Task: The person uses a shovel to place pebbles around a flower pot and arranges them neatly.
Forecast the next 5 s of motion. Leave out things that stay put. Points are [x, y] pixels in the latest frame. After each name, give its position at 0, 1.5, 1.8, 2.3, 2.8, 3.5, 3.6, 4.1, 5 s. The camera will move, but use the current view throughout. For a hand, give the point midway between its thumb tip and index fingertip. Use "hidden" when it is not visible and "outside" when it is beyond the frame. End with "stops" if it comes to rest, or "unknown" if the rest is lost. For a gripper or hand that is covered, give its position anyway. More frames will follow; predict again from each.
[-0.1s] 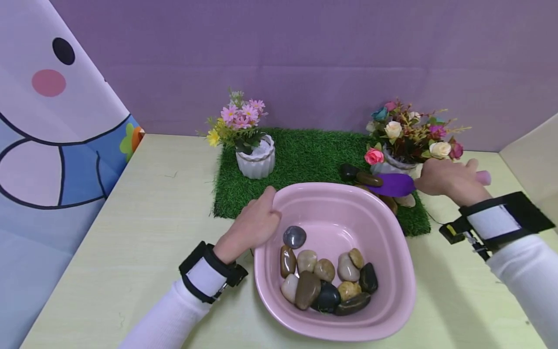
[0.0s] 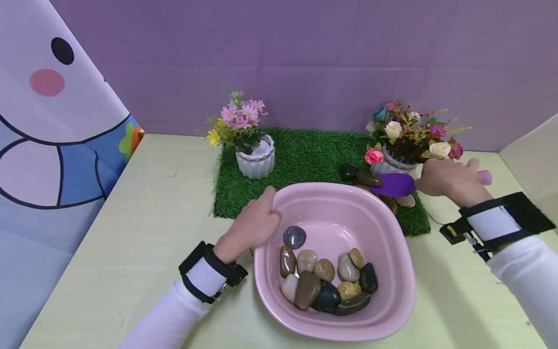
purple shovel with pink handle: [394, 184] [365, 219] [334, 229] [322, 236] [317, 237] [318, 244] [318, 247] [323, 262] [326, 267]
beige pebble: [307, 260] [307, 260] [307, 260] [307, 260] [304, 263] [311, 268] [310, 271] [308, 277] [316, 277]
large brown pebble: [307, 290] [307, 290] [307, 290] [307, 290] [307, 290] [309, 290] [310, 292] [313, 299] [315, 301]
right hand: [417, 187] [383, 203] [351, 210] [335, 214] [326, 216] [325, 224] [326, 226] [328, 241] [326, 251]

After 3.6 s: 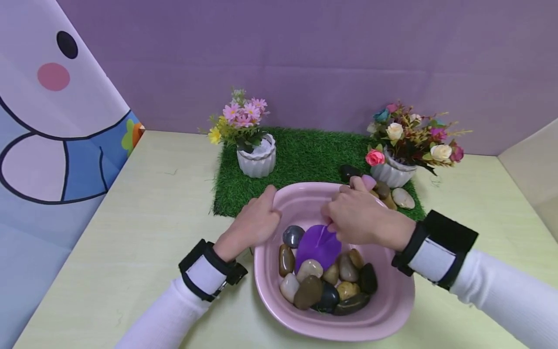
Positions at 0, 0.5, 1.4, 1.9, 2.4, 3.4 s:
purple shovel with pink handle: [318, 247] [323, 262] [325, 267] [328, 269] [330, 270] [377, 207]
beige pebble: [310, 270] [307, 277] [315, 277] [316, 278] [317, 273] [364, 199]
large brown pebble: [309, 292] [312, 299] [314, 301] [313, 302] [311, 297] [352, 212]
right hand: [326, 226] [328, 241] [326, 251] [330, 254] [335, 251] [382, 196]

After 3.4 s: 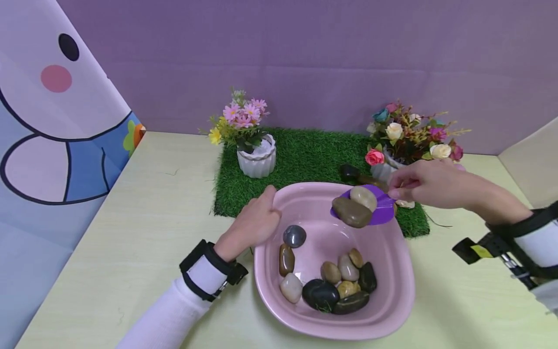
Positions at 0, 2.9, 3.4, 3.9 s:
purple shovel with pink handle: [377, 207] [394, 199] [387, 196] [384, 195]
beige pebble: [364, 199] [380, 193] [371, 192] hidden
large brown pebble: [351, 211] [365, 189] hidden hidden
right hand: [381, 195] [400, 197] [395, 196] [396, 195]

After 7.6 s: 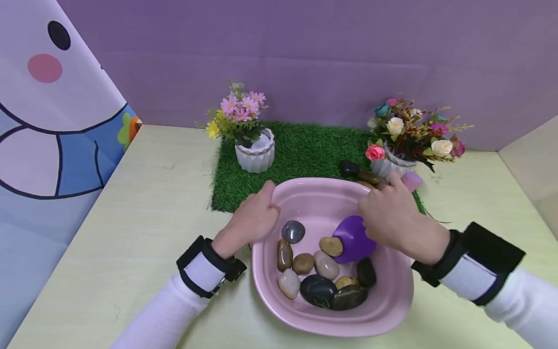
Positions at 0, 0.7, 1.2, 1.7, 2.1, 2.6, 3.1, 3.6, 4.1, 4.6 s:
purple shovel with pink handle: [353, 238] [343, 239] [339, 244] [337, 261] [323, 259] [322, 259] [322, 265] [330, 260] [351, 242] [374, 208]
pale gray oval pebble: [326, 265] [328, 266] [328, 266] [327, 265] [313, 267] [313, 267] [310, 266] [318, 257] [348, 236] [369, 200]
large black oval pebble: [317, 290] [317, 290] [317, 290] [317, 291] [312, 293] [312, 293] [302, 294] [307, 283] [329, 256] [347, 211]
round tan-brown pebble: [303, 263] [304, 263] [304, 263] [301, 262] [296, 250] stops
small flat golden pebble: [331, 246] [311, 242] [311, 242] [311, 242] [309, 235] [312, 240] stops
right hand: [360, 219] [344, 212] [338, 224] [334, 241] [319, 238] [316, 240] [322, 243] [328, 239] [353, 223] [374, 194]

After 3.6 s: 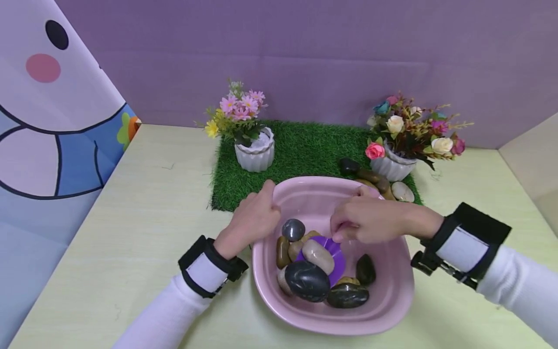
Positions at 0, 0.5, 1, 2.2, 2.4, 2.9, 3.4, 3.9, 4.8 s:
purple shovel with pink handle: [330, 259] [351, 241] [374, 207] [387, 178] [390, 183] [396, 195] [389, 191] [373, 185] [364, 180]
pale gray oval pebble: [318, 256] [348, 235] [369, 198] [384, 170] [385, 175] [390, 187] [379, 185] [365, 182] [346, 175]
large black oval pebble: [307, 281] [329, 255] [346, 210] [357, 166] [358, 169] [368, 180] [357, 179] [343, 176] [330, 174]
right hand: [327, 238] [353, 221] [374, 193] [397, 178] [399, 182] [402, 192] [391, 193] [375, 191] [368, 187]

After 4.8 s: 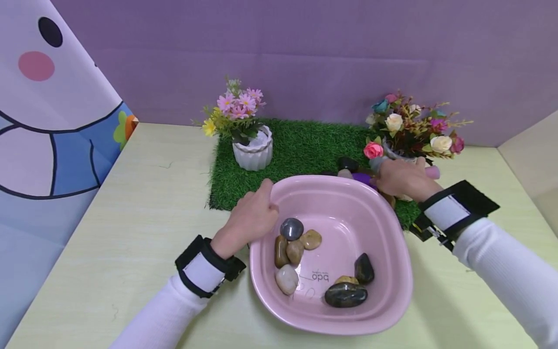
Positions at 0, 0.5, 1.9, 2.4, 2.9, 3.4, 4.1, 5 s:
purple shovel with pink handle: [363, 179] [368, 180] [375, 158] [349, 175] [346, 210] [340, 220] [327, 225] [311, 224]
round tan-brown pebble: [295, 251] [295, 251] [295, 251] [295, 251] [295, 251] [295, 251] [295, 251] [302, 263]
small flat golden pebble: [311, 239] [311, 239] [311, 239] [311, 239] [311, 239] [311, 239] [308, 240] [296, 242]
right hand: [367, 186] [378, 184] [413, 160] [377, 168] [367, 200] [359, 210] [347, 213] [322, 199]

